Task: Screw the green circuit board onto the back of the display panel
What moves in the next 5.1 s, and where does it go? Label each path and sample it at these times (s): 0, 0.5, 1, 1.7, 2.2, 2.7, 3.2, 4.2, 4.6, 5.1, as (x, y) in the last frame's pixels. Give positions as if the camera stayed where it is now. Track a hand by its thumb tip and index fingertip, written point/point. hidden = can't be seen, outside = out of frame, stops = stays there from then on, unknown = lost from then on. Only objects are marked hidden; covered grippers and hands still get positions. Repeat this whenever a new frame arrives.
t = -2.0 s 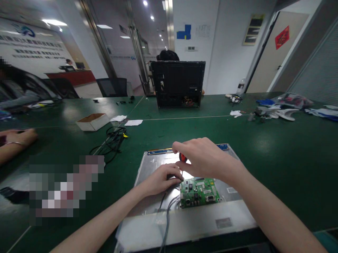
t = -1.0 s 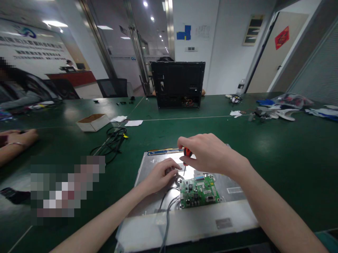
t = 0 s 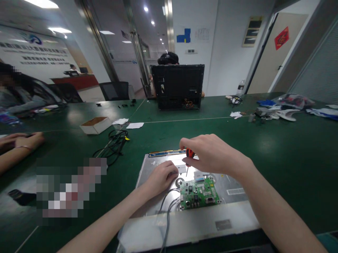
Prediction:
red and black screwdriver: (190, 155) (192, 157) (191, 158) (190, 163) (188, 180) (187, 183) (184, 187) (182, 190) (181, 191) (180, 192)
left hand: (175, 174)/(177, 177) (172, 181)/(174, 184) (181, 205)/(183, 210) (181, 207)/(185, 211) (179, 208)/(186, 211) (180, 212)/(185, 209) unknown
right hand: (186, 158)/(184, 153) (187, 162)/(184, 155) (187, 163)/(184, 155) (185, 169)/(183, 160) (185, 187)/(182, 181) (186, 188)/(183, 184) (180, 193)/(178, 189) (180, 195)/(178, 190) (178, 196)/(177, 191) (178, 195)/(179, 193)

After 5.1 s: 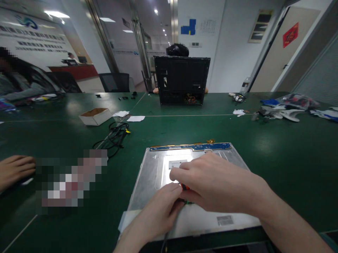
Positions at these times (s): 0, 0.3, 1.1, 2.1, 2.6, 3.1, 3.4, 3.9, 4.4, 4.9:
right hand: (183, 191)/(183, 188) (183, 192)/(182, 188) (184, 190)/(185, 189) (191, 193)/(186, 190) (186, 191)/(186, 188) (194, 190)/(191, 189) (192, 190)/(188, 187) (190, 189)/(187, 186) (193, 190)/(190, 189) (189, 190)/(188, 186)

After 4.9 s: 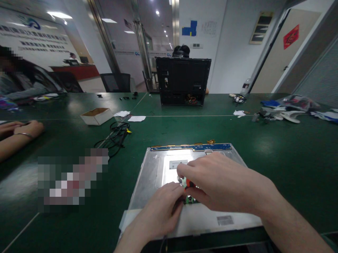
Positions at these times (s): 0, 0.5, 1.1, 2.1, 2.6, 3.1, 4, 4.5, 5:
right hand: (190, 189)/(189, 185) (194, 191)/(189, 191) (191, 193)/(188, 189) (194, 194)/(189, 189) (188, 189)/(188, 185) (196, 194)/(190, 191) (189, 188)/(187, 185) (194, 192)/(188, 189) (186, 186)/(187, 182)

